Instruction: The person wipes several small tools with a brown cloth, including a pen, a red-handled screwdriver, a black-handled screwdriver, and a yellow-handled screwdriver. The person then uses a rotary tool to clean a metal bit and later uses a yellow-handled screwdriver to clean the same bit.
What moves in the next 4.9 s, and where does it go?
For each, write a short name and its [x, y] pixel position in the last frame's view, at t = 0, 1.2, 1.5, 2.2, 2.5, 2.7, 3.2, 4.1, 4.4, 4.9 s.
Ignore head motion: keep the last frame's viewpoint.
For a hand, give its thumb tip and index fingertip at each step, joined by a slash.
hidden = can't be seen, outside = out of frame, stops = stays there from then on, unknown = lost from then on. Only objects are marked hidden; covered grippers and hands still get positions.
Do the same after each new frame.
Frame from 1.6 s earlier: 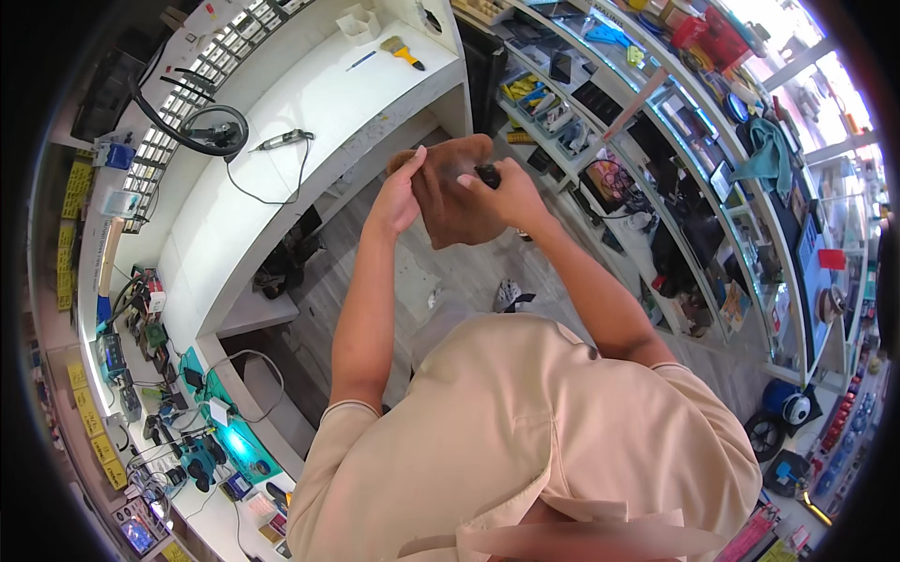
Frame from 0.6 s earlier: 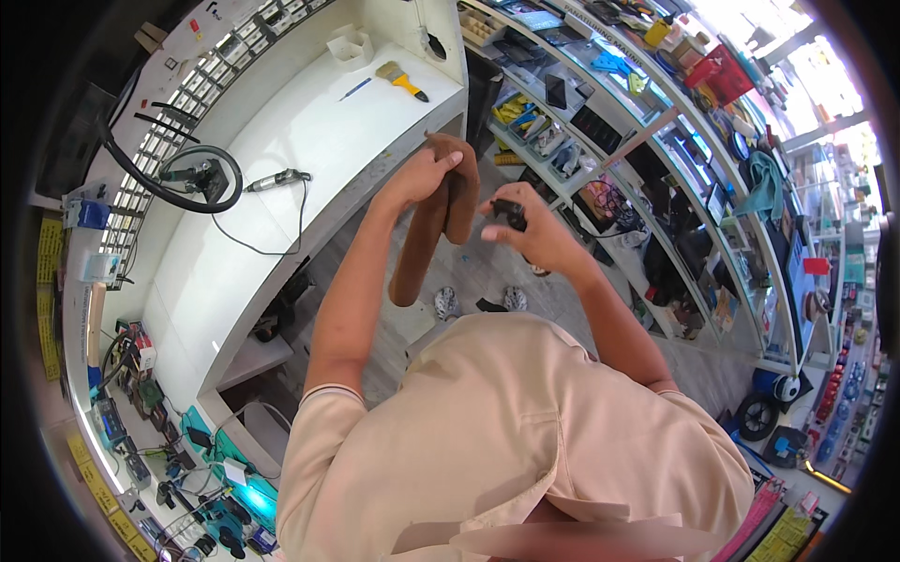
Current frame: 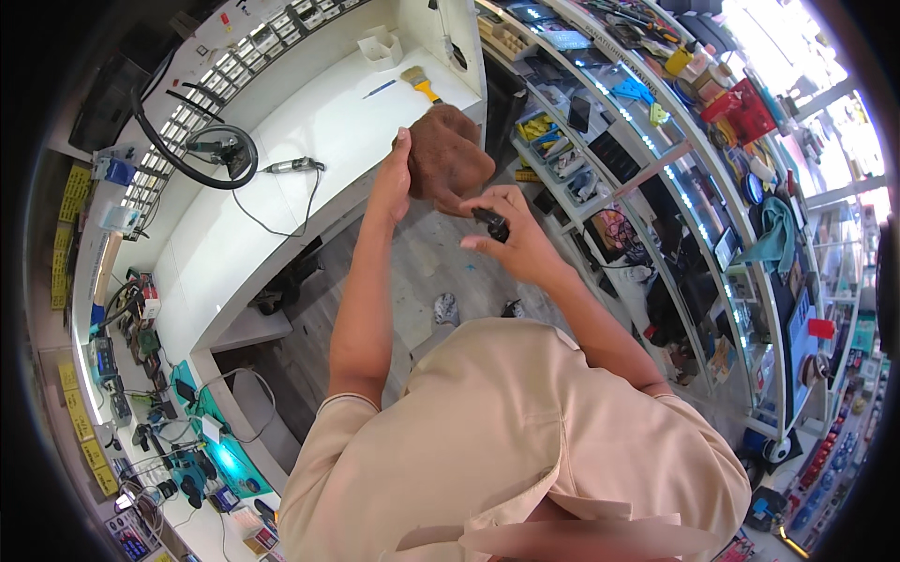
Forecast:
brown cloth: [449, 159] [455, 235] [444, 251] [442, 181] [502, 226] [521, 215] [582, 98] [606, 56] [582, 91] [576, 121]
small dark spray bottle: [494, 225] [471, 148] [387, 113] [379, 111] stops
blue pen-like precision screwdriver: [380, 89] [380, 89] [380, 89] [380, 89] [391, 90] [367, 88] [570, 69] hidden hidden [520, 36]
left hand: [401, 127]/[426, 137] [417, 214]/[440, 215] [415, 224]/[436, 239] [367, 108]/[379, 112] [387, 90]/[384, 88] [365, 93]/[359, 94] [562, 77]/[564, 51] [568, 21]/[585, 28] outside/[543, 29] outside/[537, 8]
right hand: [463, 232]/[480, 217] [451, 147]/[457, 142] [375, 112]/[382, 102] [432, 179]/[443, 188] [534, 186]/[532, 199] [545, 190]/[534, 196] [563, 95]/[535, 87] [591, 62]/[558, 64] [553, 90]/[551, 78] [536, 100]/[541, 76]

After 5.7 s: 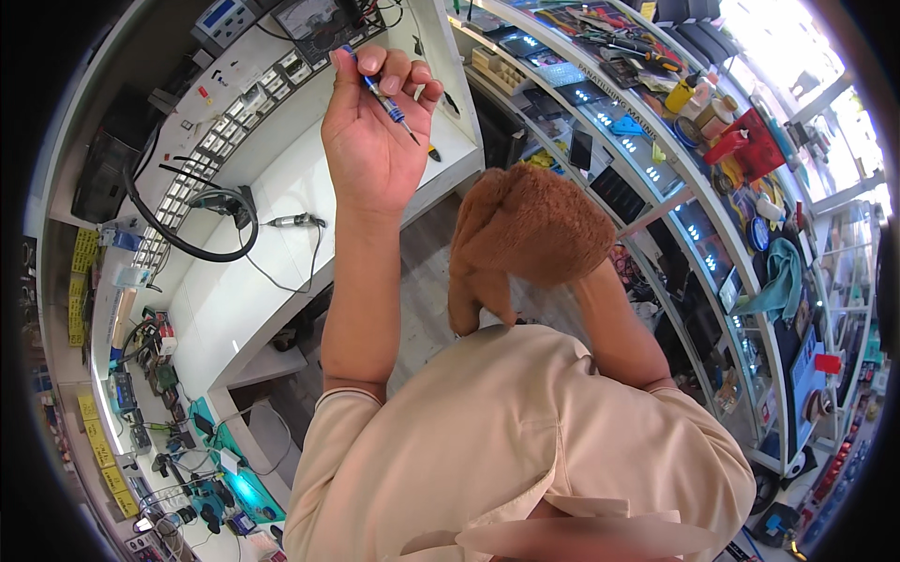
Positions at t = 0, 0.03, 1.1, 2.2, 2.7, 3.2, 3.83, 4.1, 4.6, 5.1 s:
brown cloth: [526, 232] [527, 229] [501, 142] [527, 159] [518, 98] [507, 69] [527, 90] [554, 83] [552, 116] [577, 120]
blue pen-like precision screwdriver: [382, 97] [384, 98] hidden [492, 148] [477, 57] [459, 78] [481, 54] [500, 59] [537, 71] [476, 52]
left hand: [334, 56]/[363, 77] [337, 58]/[366, 79] [455, 125]/[464, 107] [486, 177]/[482, 155] [467, 58]/[486, 62] [439, 59]/[467, 51] [471, 30]/[513, 38] [516, 27]/[526, 21] [523, 29]/[561, 48] [478, 17]/[501, 11]
right hand: [480, 240]/[471, 211] [481, 240]/[471, 209] [462, 133]/[469, 104] [511, 133]/[508, 117] [495, 133]/[480, 103] [537, 102]/[512, 85] [502, 96]/[482, 105] [515, 82]/[505, 102] [588, 89]/[570, 82] [618, 85]/[585, 79]

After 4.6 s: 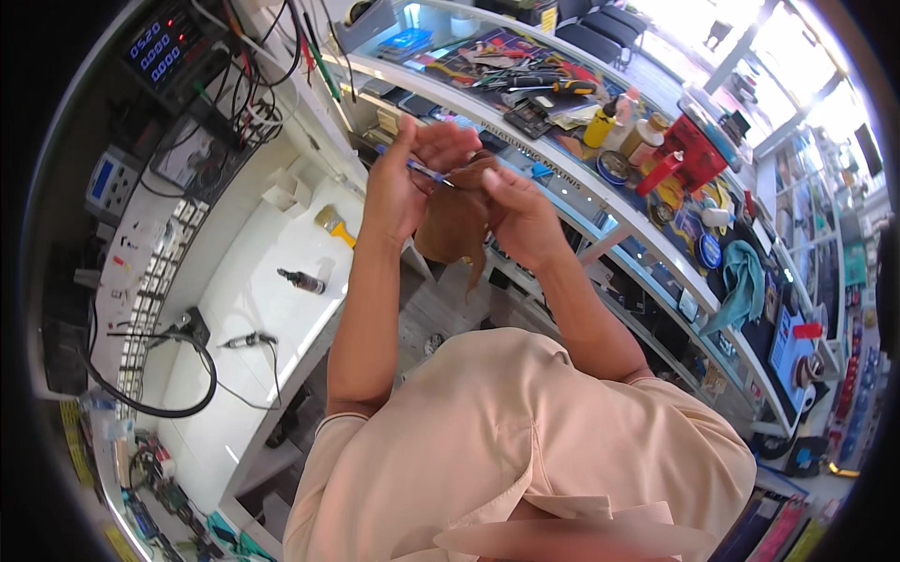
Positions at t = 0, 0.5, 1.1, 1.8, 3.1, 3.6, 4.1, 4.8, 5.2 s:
brown cloth: [456, 218] [485, 210] [467, 175] [464, 267] [438, 237] [455, 270] [434, 271] [452, 251] [462, 262]
blue pen-like precision screwdriver: [427, 173] [341, 200] hidden hidden [298, 216] [320, 301] [386, 268] [381, 241] [422, 215]
white plastic tool holder: [285, 192] [285, 192] [285, 192] [285, 192] [289, 198] [296, 272] [296, 285] stops
left hand: [403, 119]/[452, 127] [337, 146]/[368, 115] [386, 142]/[412, 130] [311, 284]/[291, 292] [305, 214]/[301, 212] [323, 290]/[318, 288] [408, 257]/[401, 239] [421, 242]/[407, 250] [468, 223]/[454, 220]
right hand: [490, 173]/[469, 169] [524, 155]/[486, 154] [443, 196]/[444, 209] [507, 206]/[489, 215] [491, 198]/[460, 201] [471, 225]/[462, 233] [425, 238]/[425, 259] [481, 204]/[459, 213] [466, 246]/[457, 242]

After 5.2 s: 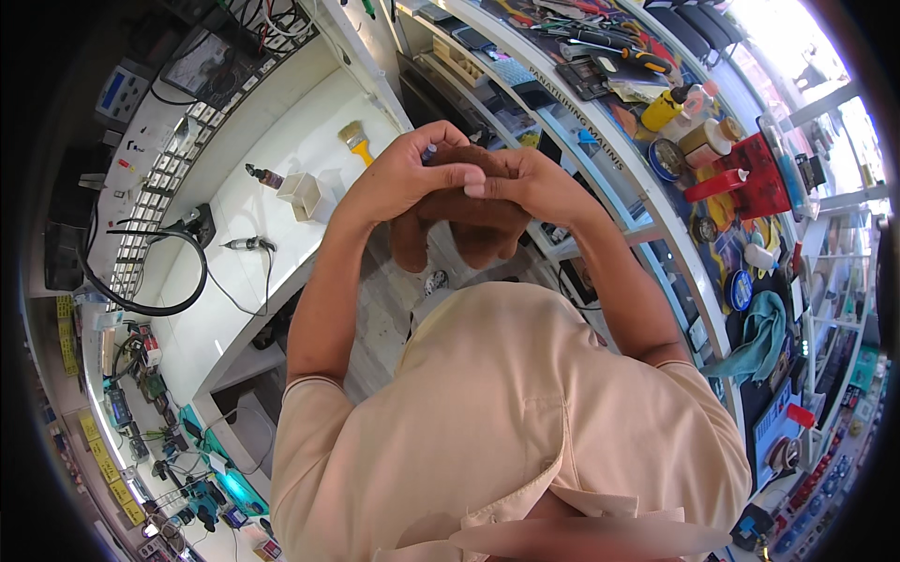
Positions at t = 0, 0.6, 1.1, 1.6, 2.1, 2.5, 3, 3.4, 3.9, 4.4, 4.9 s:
brown cloth: [464, 214] [471, 188] [409, 208] [314, 292] [255, 323] [254, 310] [254, 275] [261, 292] [260, 291] [267, 306] [270, 306]
small dark spray bottle: [266, 177] [266, 177] [266, 177] [266, 177] [280, 172] [252, 236] [272, 281] [277, 277] [276, 283] [277, 222] [273, 226]
blue pen-like precision screwdriver: [429, 152] [374, 184] [355, 240] [271, 299] [265, 354] [259, 341] hidden hidden hidden hidden hidden
left hand: [479, 172]/[466, 165] [433, 196]/[411, 152] [391, 238]/[388, 234] [269, 275]/[292, 262] [241, 332]/[257, 320] [231, 318]/[255, 316] [238, 290]/[266, 278] [238, 291]/[263, 282] [240, 298]/[266, 297] [250, 303]/[264, 299] [251, 305]/[276, 309]
right hand: [473, 197]/[466, 189] [460, 146]/[446, 162] [410, 163]/[416, 160] [302, 186]/[314, 167] [271, 175]/[286, 165] [246, 231]/[255, 214] [260, 302]/[278, 278] [264, 298]/[284, 270] [266, 310]/[279, 280] [264, 227]/[268, 214] [254, 261]/[262, 232]

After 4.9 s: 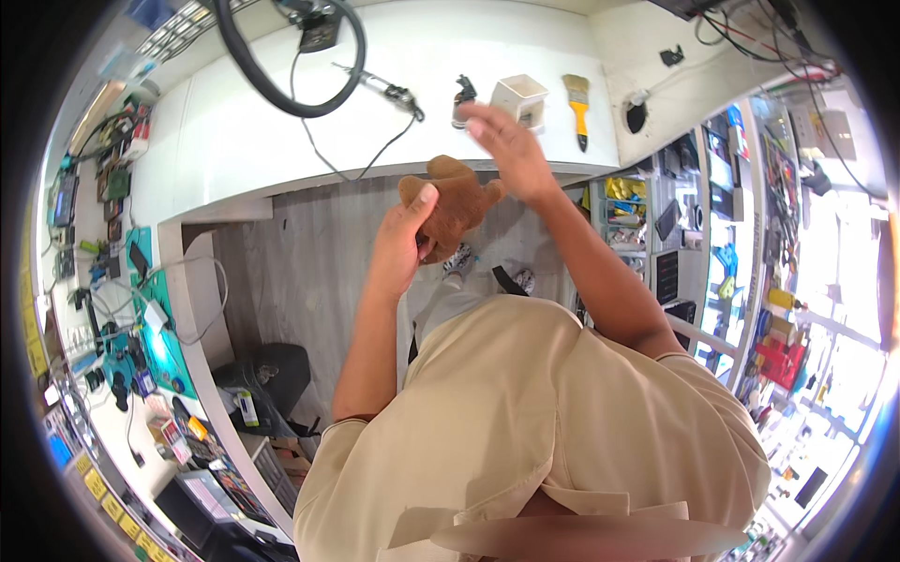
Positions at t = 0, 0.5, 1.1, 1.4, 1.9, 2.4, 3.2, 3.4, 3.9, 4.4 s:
brown cloth: [453, 204] [572, 231] [663, 281] [701, 315] [708, 352] [709, 323] [642, 273] [619, 253] [624, 240] [652, 266]
blue pen-like precision screwdriver: hidden [514, 190] [606, 233] [657, 270] [721, 311] [736, 278] [680, 221] [650, 174] [557, 79] hidden
left hand: [430, 187]/[447, 210] [561, 199]/[539, 203] [620, 182]/[629, 197] [681, 239]/[679, 245] [736, 288]/[738, 305] [757, 276]/[736, 265] [697, 197]/[685, 212] [654, 143]/[646, 160] [559, 62]/[560, 63] [532, 93]/[534, 75]
right hand: [466, 135]/[471, 104] [568, 232]/[563, 217] [691, 285]/[686, 265] [711, 322]/[710, 311] [723, 335]/[727, 320] [723, 307]/[728, 298] [666, 225]/[645, 218] [637, 195]/[623, 206] [651, 213]/[645, 213] [671, 240]/[663, 251]

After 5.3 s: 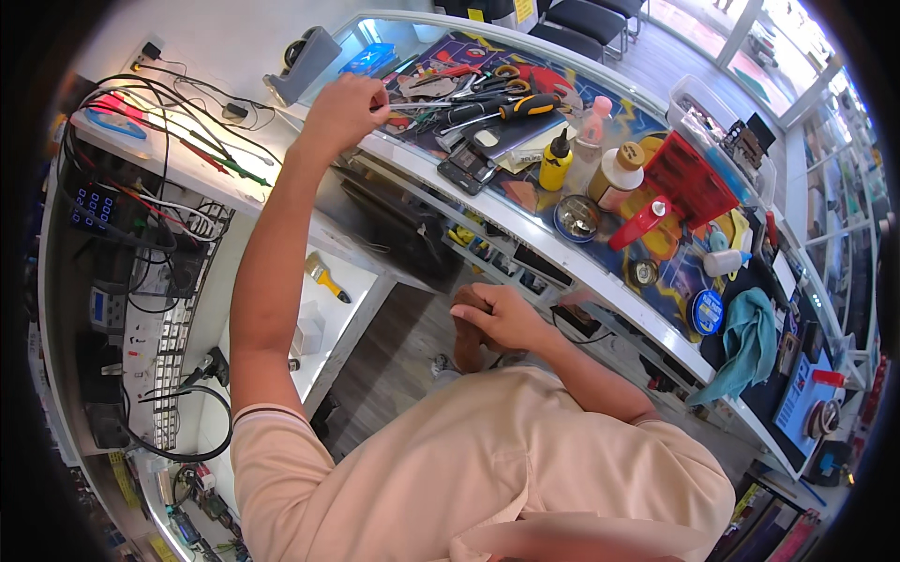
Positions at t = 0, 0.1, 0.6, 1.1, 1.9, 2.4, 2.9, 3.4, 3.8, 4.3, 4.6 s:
brown cloth: [471, 334] [469, 331] [464, 315] [471, 383] [588, 403] [553, 370] [473, 296] [457, 288] [468, 209] [363, 362] [325, 362]
slim silver metal tool: [418, 105] [398, 91] [370, 174] [438, 277] [620, 287] [424, 75] hidden hidden hidden hidden hidden
red-handled tool: [450, 72] [450, 72] [450, 72] [450, 72] [450, 72] [450, 72] [447, 43] [391, 55] [348, 241] [311, 337] [284, 359]
left hand: [388, 112]/[382, 109] [363, 101]/[353, 98] [366, 226]/[387, 221] [433, 316]/[433, 308] [649, 273]/[634, 248] [411, 75]/[405, 78] [451, 27]/[452, 25] [377, 31]/[406, 25] [309, 207]/[371, 191] [277, 314]/[312, 290] [259, 342]/[286, 322]
right hand: [457, 313]/[473, 309] [455, 310]/[471, 306] [448, 279]/[447, 279] [469, 352]/[473, 349] [597, 375]/[590, 366] [555, 337]/[557, 337] [485, 278]/[492, 279] [469, 262]/[471, 269] [499, 234]/[496, 173] [345, 331]/[339, 328] [325, 341]/[314, 344]

